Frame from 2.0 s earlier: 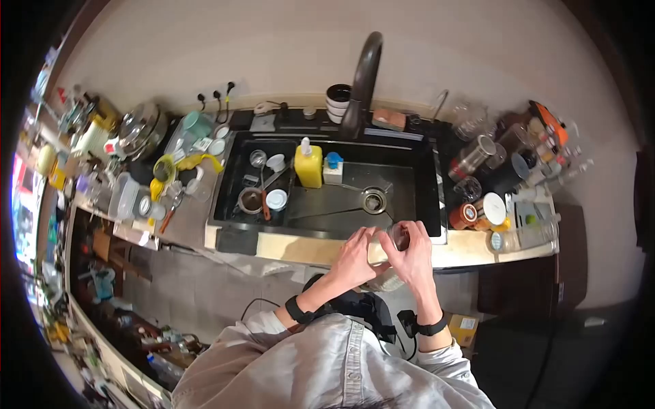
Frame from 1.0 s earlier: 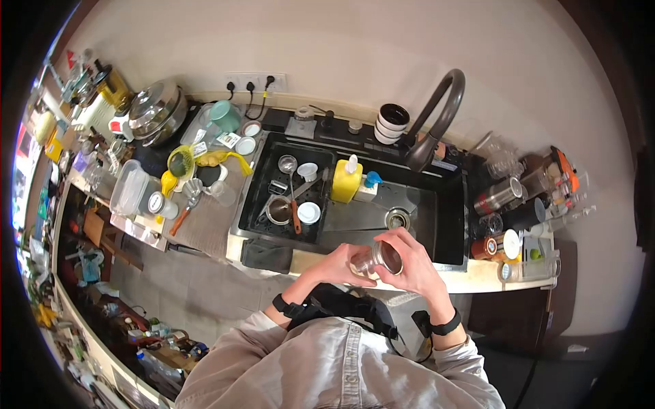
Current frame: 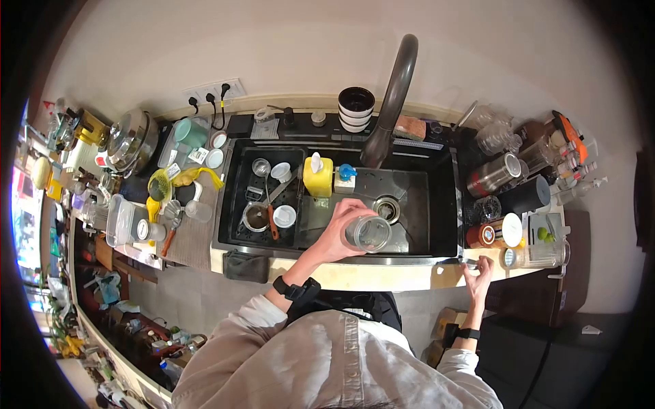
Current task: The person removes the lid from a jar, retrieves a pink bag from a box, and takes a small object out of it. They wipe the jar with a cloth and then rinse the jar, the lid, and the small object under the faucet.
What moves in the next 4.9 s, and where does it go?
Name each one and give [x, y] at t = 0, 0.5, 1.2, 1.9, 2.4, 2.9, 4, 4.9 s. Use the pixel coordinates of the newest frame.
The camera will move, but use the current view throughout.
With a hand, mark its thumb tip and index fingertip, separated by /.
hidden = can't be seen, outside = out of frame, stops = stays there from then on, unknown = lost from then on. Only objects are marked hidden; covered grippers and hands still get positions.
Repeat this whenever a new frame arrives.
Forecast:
clear glass jar: [365, 232] [369, 203] [358, 209] [349, 216] [355, 219] [353, 226] hidden hidden
left hand: [369, 249]/[374, 213] [376, 224]/[367, 198] [355, 226]/[352, 202] [341, 231]/[346, 211] [350, 232]/[347, 214] [352, 218]/[347, 198] [462, 358]/[461, 355] [453, 343]/[451, 339]
right hand: [465, 265]/[476, 264] [465, 267]/[479, 262] [473, 287]/[480, 284] [474, 315]/[479, 314] [481, 306]/[486, 305] [454, 337]/[458, 335] [457, 358]/[456, 359] [454, 353]/[449, 361]

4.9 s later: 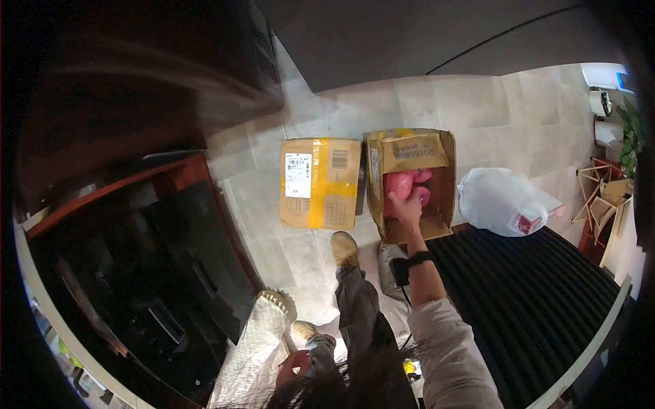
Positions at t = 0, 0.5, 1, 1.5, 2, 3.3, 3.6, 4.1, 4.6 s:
pink plastic-wrapped package: [398, 187] [357, 290] outside outside outside outside outside outside outside
left hand: [310, 361]/[306, 353] [291, 384]/[291, 371] outside outside outside outside outside outside outside
right hand: [388, 194]/[414, 186] [365, 308]/[364, 278] unknown

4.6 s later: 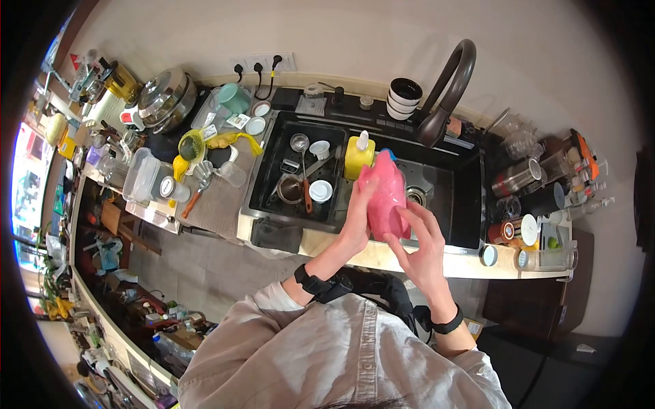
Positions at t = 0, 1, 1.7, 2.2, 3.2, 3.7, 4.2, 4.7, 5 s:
left hand: [374, 181]/[372, 169] [381, 193]/[366, 171] [390, 208]/[372, 179] [396, 222]/[370, 175] [386, 215]/[378, 176] [382, 209]/[373, 169] [384, 210]/[384, 177] [380, 212]/[384, 190] [377, 217]/[385, 195]
right hand: [391, 234]/[402, 210] [397, 221]/[398, 220] [402, 217]/[408, 211] [396, 213]/[408, 210] [392, 211]/[401, 205] [387, 202]/[401, 209] [393, 197]/[408, 199] [396, 197]/[401, 199] [401, 195]/[404, 200]

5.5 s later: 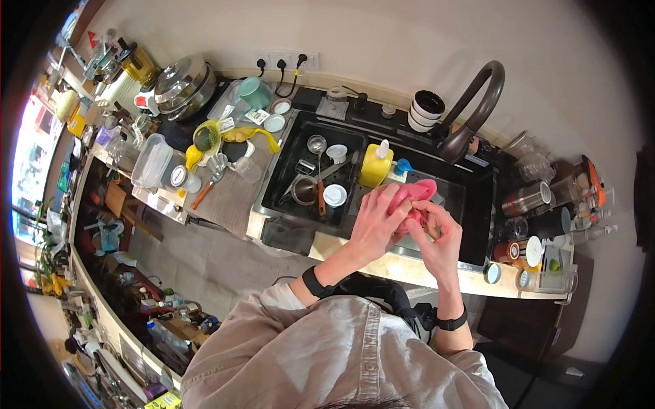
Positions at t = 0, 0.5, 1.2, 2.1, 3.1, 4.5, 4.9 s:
pink plastic-wrapped package: [408, 202] [403, 214] [412, 212] [400, 203] [402, 211] [405, 210] [400, 213]
left hand: [405, 227]/[412, 198] [403, 240]/[412, 194] [414, 238]/[414, 190] [411, 222]/[393, 185] [407, 236]/[405, 190] [410, 231]/[402, 190] [410, 237]/[406, 188]
right hand: [409, 224]/[416, 205] [410, 229]/[414, 222] [426, 219]/[430, 222] [418, 226]/[426, 222] [416, 229]/[415, 228] [415, 229]/[423, 226] [416, 223]/[416, 227]

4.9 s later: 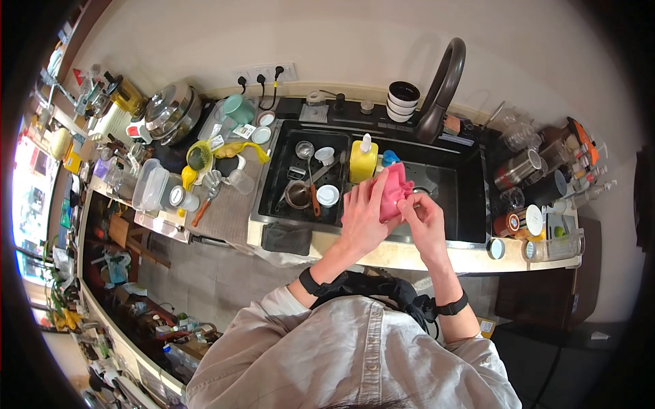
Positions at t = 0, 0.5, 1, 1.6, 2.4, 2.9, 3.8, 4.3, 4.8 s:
pink plastic-wrapped package: [385, 195] [395, 217] [391, 200] [371, 178] [352, 176] [353, 180] [394, 215] [408, 248] [419, 281]
strip of clear tape: hidden hidden [410, 209] [402, 222] [491, 197] [483, 191] [467, 191] [436, 252] [444, 272]
left hand: [399, 218]/[385, 170] [392, 194]/[400, 194] [373, 167]/[391, 171] [329, 154]/[354, 150] [355, 154]/[341, 151] [325, 157]/[341, 156] [385, 177]/[409, 187] [418, 207]/[432, 234] [441, 244]/[440, 273]
right hand: [401, 202]/[402, 207] [415, 192]/[421, 193] [420, 209]/[425, 211] [411, 234]/[419, 234] [547, 209]/[542, 207] [517, 199]/[513, 199] [486, 215]/[489, 206] [438, 264]/[440, 258] [453, 282]/[443, 270]

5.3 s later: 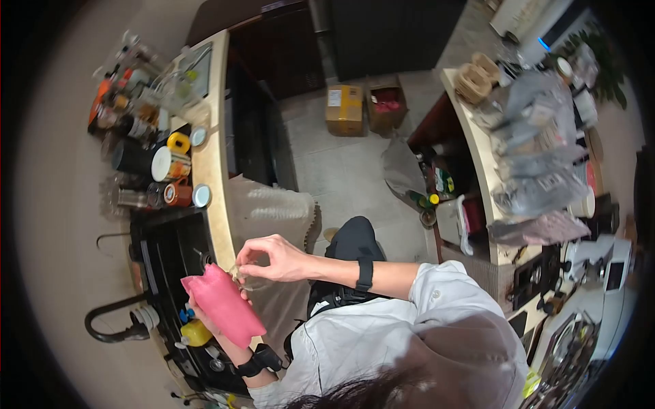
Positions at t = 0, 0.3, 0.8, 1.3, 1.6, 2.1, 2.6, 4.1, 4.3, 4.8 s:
pink plastic-wrapped package: [223, 305] [285, 299] [375, 284] [373, 293] [377, 287] [374, 278] [374, 281] [178, 331] [178, 337] [194, 341]
strip of clear tape: [235, 272] [319, 276] hidden hidden hidden hidden hidden hidden hidden hidden
left hand: [187, 295]/[225, 274] [254, 275]/[293, 265] [356, 261]/[375, 254] [357, 279]/[376, 282] [361, 275]/[383, 279] [363, 265]/[378, 269] [359, 267]/[378, 269] [175, 338]/[184, 326] [177, 342]/[180, 329] [188, 353]/[191, 335]
right hand: [243, 271]/[244, 265] [324, 284]/[329, 270] [444, 223]/[447, 225] [479, 225]/[485, 227] [473, 225]/[480, 227] [480, 231]/[479, 231] [486, 239]/[484, 244] [178, 336]/[163, 317] [176, 338]/[157, 322] [164, 330]/[169, 330]

